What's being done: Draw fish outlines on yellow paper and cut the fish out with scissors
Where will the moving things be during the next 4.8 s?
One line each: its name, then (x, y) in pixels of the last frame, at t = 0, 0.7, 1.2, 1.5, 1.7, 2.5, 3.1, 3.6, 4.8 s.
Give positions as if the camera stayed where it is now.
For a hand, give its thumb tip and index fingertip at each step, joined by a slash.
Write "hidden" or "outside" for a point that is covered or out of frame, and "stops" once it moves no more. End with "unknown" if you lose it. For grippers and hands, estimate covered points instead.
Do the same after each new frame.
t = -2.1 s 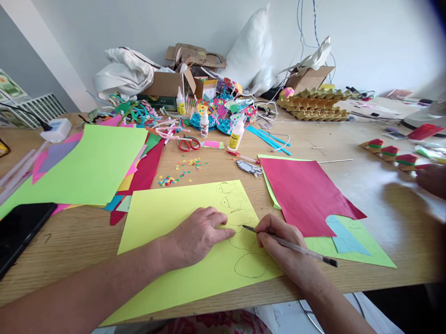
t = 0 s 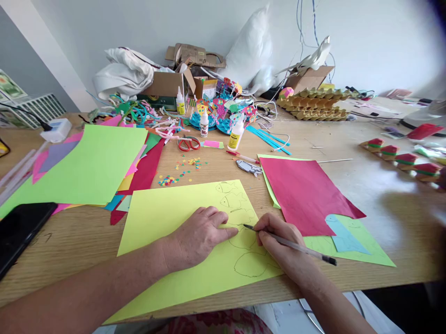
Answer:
clear ballpoint pen with black ends: (289, 243) (290, 242) (289, 243) (291, 243) (291, 244) (298, 235) (271, 232) (269, 232) (273, 231)
left hand: (223, 236)/(237, 233) (223, 236)/(237, 233) (222, 236)/(236, 232) (222, 236)/(236, 232) (222, 236)/(237, 232) (216, 230)/(226, 234) stops
right hand: (263, 234)/(259, 236) (262, 232)/(258, 235) (263, 234)/(258, 236) (265, 234)/(260, 235) (265, 234)/(260, 235) (266, 227)/(264, 225) (249, 224)/(244, 223) stops

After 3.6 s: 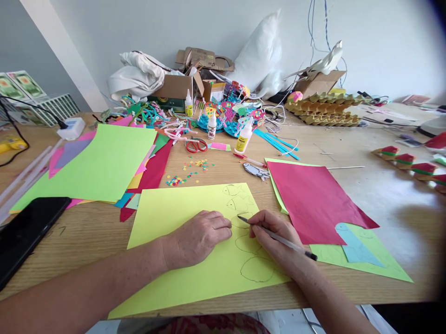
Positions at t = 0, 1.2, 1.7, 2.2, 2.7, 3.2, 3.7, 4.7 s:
clear ballpoint pen with black ends: (277, 238) (281, 237) (278, 237) (285, 239) (288, 240) (279, 236) (285, 239) (289, 241)
right hand: (255, 227)/(250, 228) (258, 228)/(253, 227) (257, 228)/(251, 227) (261, 232)/(257, 232) (266, 235)/(261, 236) (257, 228)/(252, 227) (263, 234)/(259, 234) (266, 235)/(261, 236)

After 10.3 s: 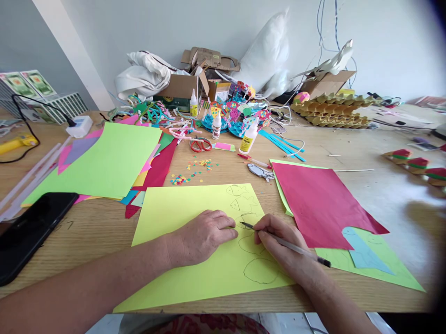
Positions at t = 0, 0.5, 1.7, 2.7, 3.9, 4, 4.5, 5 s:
clear ballpoint pen with black ends: (285, 243) hidden (332, 293) (304, 281) (299, 278) (298, 278) (300, 278) (312, 278)
left hand: (226, 235)/(237, 237) (225, 235)/(237, 237) (226, 253)/(234, 257) (220, 237)/(235, 253) stops

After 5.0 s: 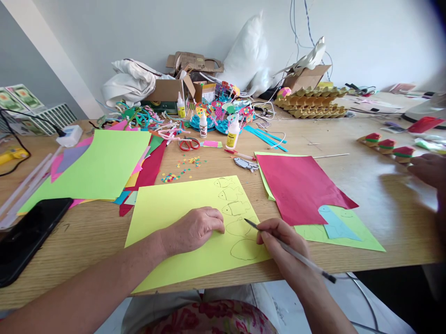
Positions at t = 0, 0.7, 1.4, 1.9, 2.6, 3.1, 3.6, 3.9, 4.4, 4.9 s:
clear ballpoint pen with black ends: (289, 250) (293, 257) (292, 255) (294, 256) (297, 257) (300, 258) (302, 256) (300, 261) (281, 250) (283, 249)
left hand: (209, 226)/(225, 238) (217, 237)/(236, 243) (217, 235)/(235, 244) (217, 235)/(235, 243) (218, 235)/(235, 244) (218, 235)/(235, 244) (218, 235)/(235, 244) (217, 235)/(235, 243) (214, 229)/(226, 242) (213, 229)/(229, 240)
right hand: (262, 233)/(257, 232) (262, 244)/(260, 248) (262, 244)/(259, 248) (263, 244)/(261, 249) (268, 245)/(266, 248) (269, 246)/(267, 250) (268, 244)/(267, 249) (262, 241)/(261, 243) (254, 235)/(250, 234) (256, 232)/(251, 231)

